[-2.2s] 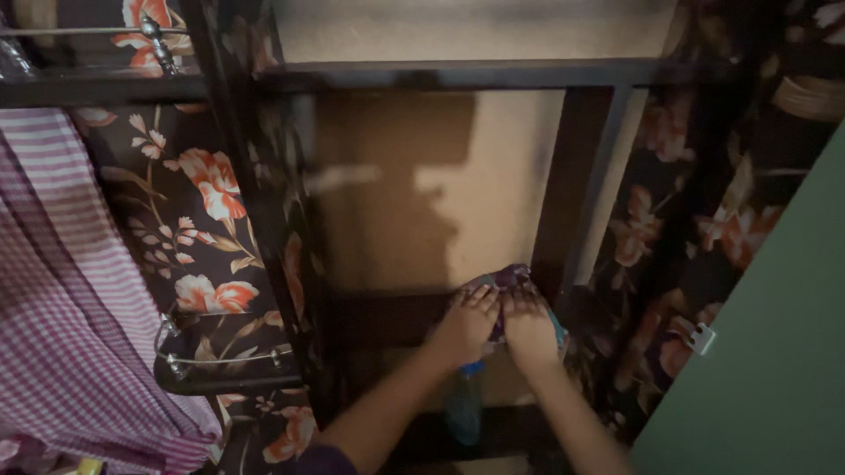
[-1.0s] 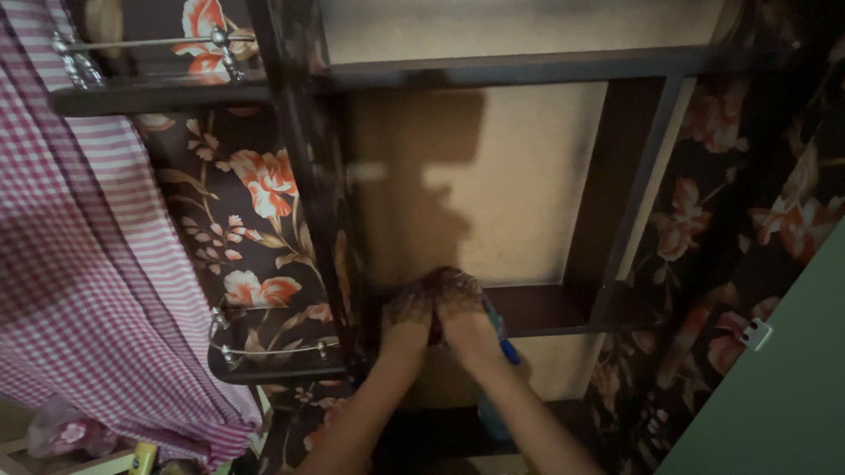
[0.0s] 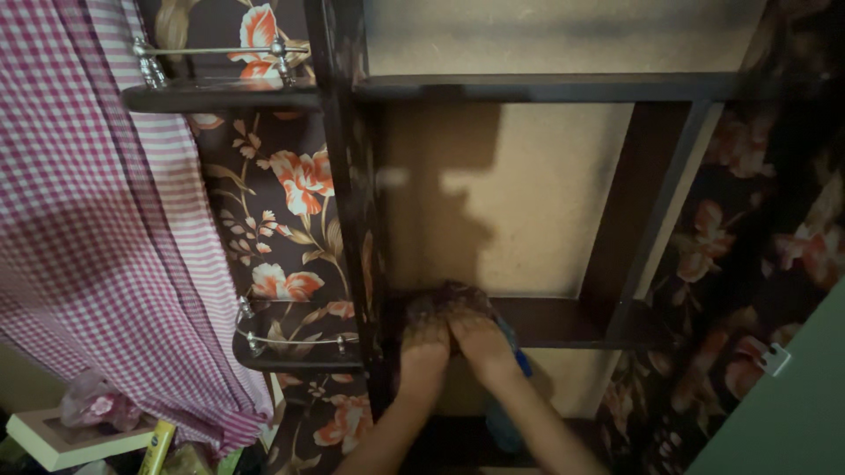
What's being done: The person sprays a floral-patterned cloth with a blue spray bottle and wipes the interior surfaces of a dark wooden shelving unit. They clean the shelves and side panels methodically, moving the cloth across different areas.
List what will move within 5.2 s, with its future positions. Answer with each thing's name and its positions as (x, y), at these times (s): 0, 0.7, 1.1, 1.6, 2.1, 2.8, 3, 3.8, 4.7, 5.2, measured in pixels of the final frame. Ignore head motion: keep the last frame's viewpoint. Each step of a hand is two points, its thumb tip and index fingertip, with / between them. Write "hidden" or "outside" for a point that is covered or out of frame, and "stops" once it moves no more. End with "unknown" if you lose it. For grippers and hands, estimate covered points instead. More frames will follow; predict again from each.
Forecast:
purple floral cloth: (457, 314) (509, 340) (508, 167) (501, 148) (436, 137) (464, 145) (512, 144) (557, 143) (549, 217) (530, 267)
left hand: (439, 339)/(437, 319) (478, 316)/(479, 312) (492, 221)/(486, 158) (481, 176)/(465, 136) (423, 165)/(389, 127) (465, 174)/(440, 124) (507, 177)/(500, 121) (555, 167)/(568, 125) (539, 250)/(558, 215) (517, 285)/(539, 264)
right hand: (463, 338)/(450, 314) (522, 330)/(498, 301) (493, 225)/(510, 158) (480, 175)/(490, 125) (414, 161)/(409, 118) (461, 170)/(456, 126) (504, 172)/(512, 122) (549, 157)/(595, 110) (529, 248)/(575, 212) (544, 303)/(556, 275)

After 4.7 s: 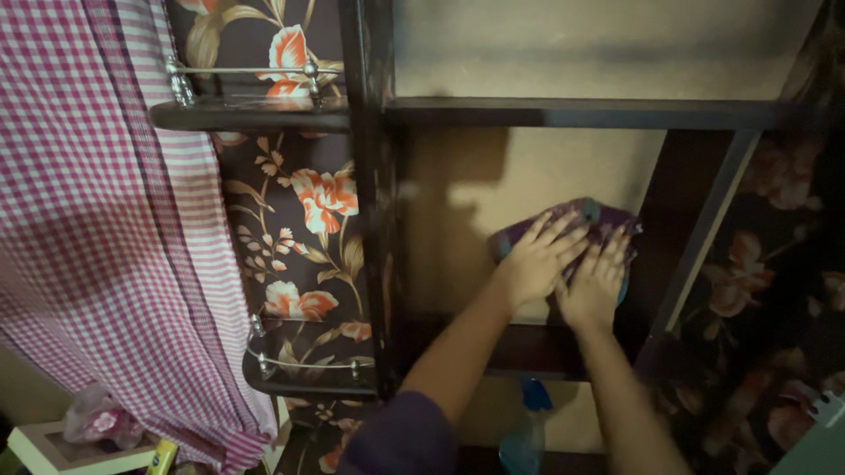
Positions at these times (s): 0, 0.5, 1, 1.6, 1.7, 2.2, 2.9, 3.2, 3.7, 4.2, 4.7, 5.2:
purple floral cloth: (574, 240) (554, 290) (533, 303) (473, 302) (471, 303) (459, 261) (502, 174) (535, 163) (559, 231) (550, 288) (548, 327) (531, 355)
left hand: (564, 273)/(585, 239) (540, 308)/(563, 287) (515, 319)/(522, 301) (473, 342)/(452, 310) (473, 342)/(450, 308) (461, 288)/(437, 260) (499, 200)/(476, 165) (533, 190)/(519, 150) (552, 264)/(549, 229) (541, 327)/(544, 292) (539, 359)/(542, 329) (511, 381)/(525, 354)
right hand: (553, 271)/(601, 235) (567, 327)/(580, 299) (541, 331)/(536, 321) (485, 332)/(477, 319) (481, 331)/(473, 317) (467, 285)/(459, 258) (510, 198)/(506, 161) (544, 189)/(552, 150) (563, 260)/(576, 226) (559, 318)/(568, 283) (569, 338)/(566, 322) (560, 361)/(552, 353)

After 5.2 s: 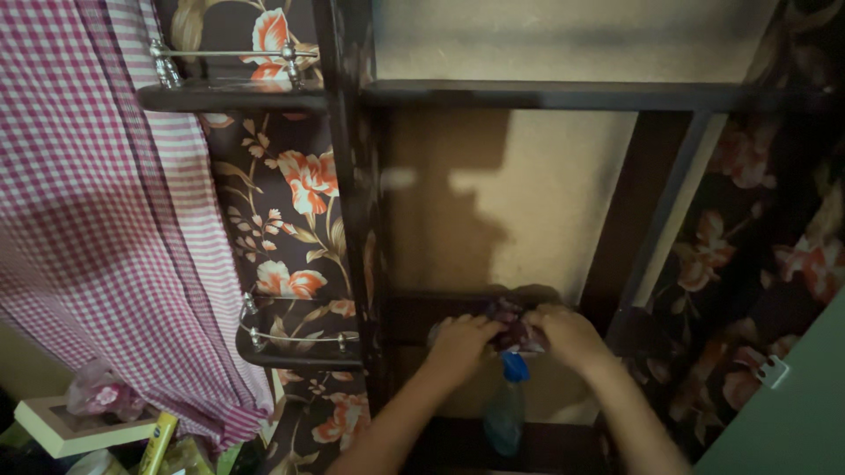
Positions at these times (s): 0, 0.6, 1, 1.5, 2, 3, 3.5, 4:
purple floral cloth: (510, 329) outside (475, 23) outside outside outside outside (668, 24)
left hand: (490, 353)/(504, 328) (490, 16)/outside (472, 66)/(452, 28) (457, 13)/outside (432, 6)/outside outside (683, 28)/outside (712, 54)/(666, 38)
right hand: (537, 334)/(530, 327) (628, 24)/outside (499, 51)/(469, 16) outside outside outside (722, 10)/outside (709, 56)/(708, 40)

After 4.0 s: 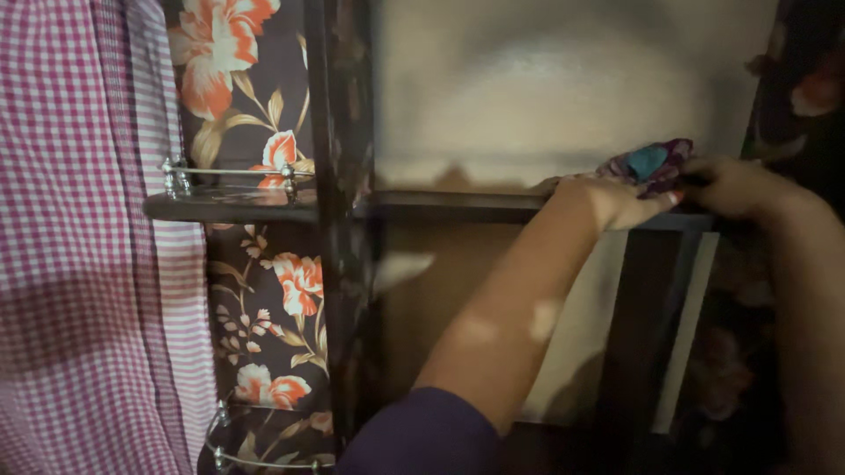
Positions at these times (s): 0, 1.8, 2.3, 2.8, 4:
purple floral cloth: (639, 169) (338, 44) (329, 40) (341, 84) (354, 168)
left hand: (680, 199)/(638, 181) outside outside (290, 71)/(309, 39) (322, 225)/(335, 195)
right hand: (684, 195)/(681, 181) outside/(306, 3) (350, 15)/(318, 6) (355, 73)/(316, 63) (359, 169)/(343, 171)

